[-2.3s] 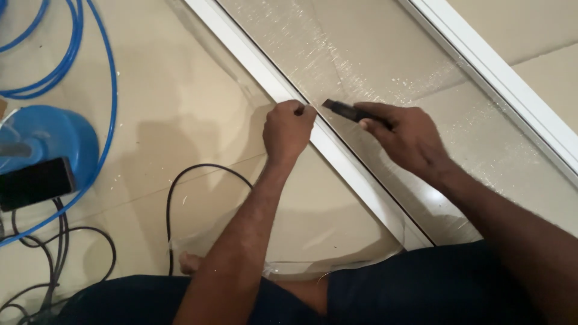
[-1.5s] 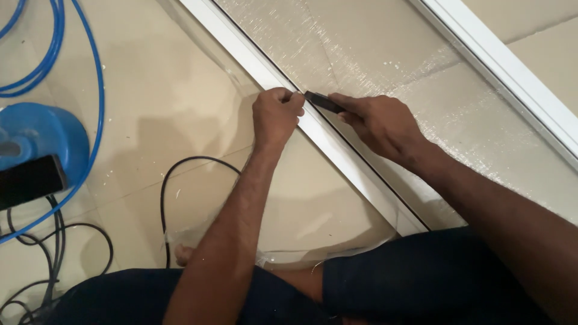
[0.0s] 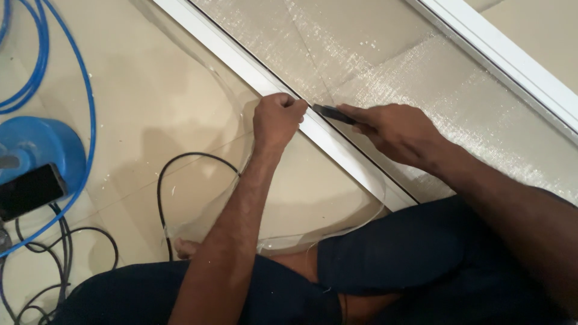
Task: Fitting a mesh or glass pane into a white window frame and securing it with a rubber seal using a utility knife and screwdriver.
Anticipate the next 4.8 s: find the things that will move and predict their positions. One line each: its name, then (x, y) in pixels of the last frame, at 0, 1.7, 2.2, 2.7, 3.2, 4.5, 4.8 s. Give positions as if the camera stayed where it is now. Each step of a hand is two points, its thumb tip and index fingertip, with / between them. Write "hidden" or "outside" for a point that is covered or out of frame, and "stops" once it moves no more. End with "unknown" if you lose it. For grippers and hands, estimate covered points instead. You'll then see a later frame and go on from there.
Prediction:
white window frame with mesh: (424, 104) (412, 69) (435, 105) (420, 145) stops
black utility knife: (343, 116) outside (523, 176) (417, 128) (267, 59) (284, 80) (299, 63)
translucent mesh offcut strip: (294, 242) (262, 166) (258, 149) (260, 155) (263, 150) stops
left hand: (302, 104)/(300, 116) (229, 101)/(222, 94) (231, 89)/(229, 87) (222, 55)/(218, 68) (228, 55)/(233, 69) (225, 52)/(230, 64) (220, 48)/(229, 63)
right hand: (357, 128)/(341, 105) outside outside unknown

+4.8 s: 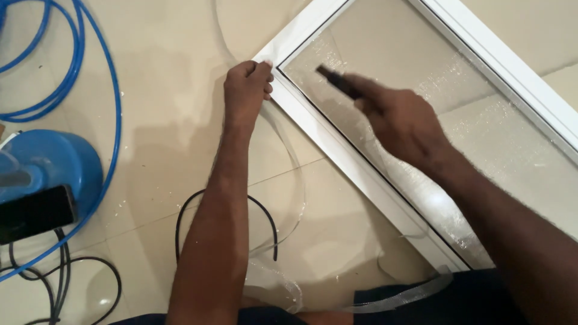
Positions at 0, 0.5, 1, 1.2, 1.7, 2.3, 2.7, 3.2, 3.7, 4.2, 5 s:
black utility knife: (347, 87) (312, 76) (300, 86) (302, 87) (309, 78) (305, 85) (302, 87) (304, 85) (304, 85) (300, 89) (366, 105)
translucent mesh offcut strip: (299, 167) (306, 173) (304, 176) (306, 176) (305, 173) (306, 178) (304, 179) (303, 174) (303, 175) (302, 176) (295, 167)
left hand: (266, 65)/(272, 80) (273, 69)/(274, 77) (271, 67)/(271, 78) (272, 68)/(272, 79) (273, 67)/(273, 78) (274, 67)/(271, 76) (273, 68)/(272, 76) (270, 68)/(269, 77) (272, 65)/(268, 73) (268, 64)/(264, 69) (273, 53)/(272, 60)
right hand: (356, 107)/(347, 84) (322, 87)/(317, 65) (315, 102)/(301, 77) (316, 100)/(303, 76) (319, 91)/(311, 67) (316, 97)/(307, 75) (315, 99)/(305, 76) (316, 99)/(305, 74) (315, 97)/(306, 74) (316, 98)/(303, 74) (376, 117)/(372, 90)

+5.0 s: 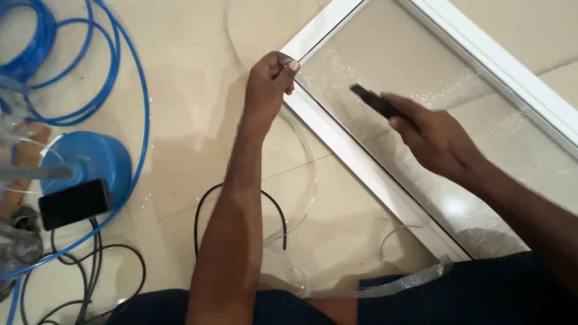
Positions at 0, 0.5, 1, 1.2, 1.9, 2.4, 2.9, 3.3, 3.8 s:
black utility knife: (383, 107) (359, 113) (346, 105) (345, 105) (438, 215) (465, 235) (504, 191) (432, 200) (450, 203)
translucent mesh offcut strip: (314, 167) (320, 181) (324, 176) (323, 175) (313, 180) (241, 183) (176, 123) (300, 204) (309, 221)
left hand: (295, 61)/(294, 67) (318, 90)/(308, 101) (311, 91)/(309, 101) (311, 91)/(309, 101) (261, 88)/(265, 93) (33, 139)/(46, 146) outside (266, 156)/(261, 151) (294, 232)/(290, 226)
right hand: (393, 118)/(389, 93) (371, 127)/(364, 104) (362, 118)/(350, 96) (360, 118)/(348, 96) (481, 235)/(437, 205) (498, 254)/(455, 221) (511, 218)/(509, 184) (441, 211)/(434, 202) (454, 216)/(446, 207)

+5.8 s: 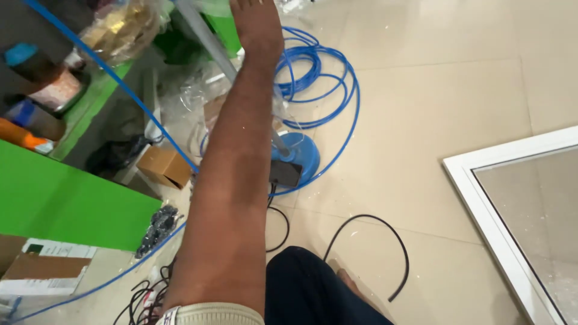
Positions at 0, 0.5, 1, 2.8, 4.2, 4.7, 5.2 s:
white window frame with mesh: (555, 253) (555, 253) (555, 253) hidden (523, 138) (519, 131) outside
translucent mesh offcut strip: (294, 99) (279, 90) hidden hidden hidden hidden hidden
left hand: (265, 17)/(262, 5) (381, 152)/(383, 128) (408, 247)/(410, 230) (403, 200)/(385, 175) (412, 274)/(395, 256) (310, 227)/(315, 220) (376, 146)/(381, 133)

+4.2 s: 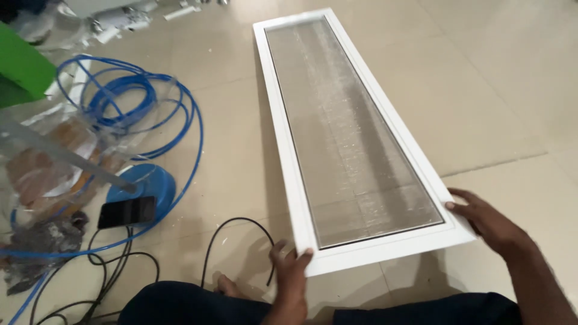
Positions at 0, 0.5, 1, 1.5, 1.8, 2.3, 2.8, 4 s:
white window frame with mesh: (341, 122) (335, 117) (435, 150) (426, 146) (410, 146) (412, 146) (431, 149) (389, 150)
left hand: (309, 252)/(295, 244) (208, 251)/(212, 242) (232, 157)/(235, 144) (246, 146)/(246, 128) (242, 145)/(243, 127) (257, 155)/(227, 122) (242, 149)/(245, 139) (275, 138)/(279, 131)
right hand: (448, 200)/(452, 195) (400, 252)/(395, 244) (351, 301)/(348, 290) (360, 311)/(358, 304) (363, 321)/(361, 311) outside/(360, 316) (391, 310)/(385, 296) (334, 286)/(323, 267)

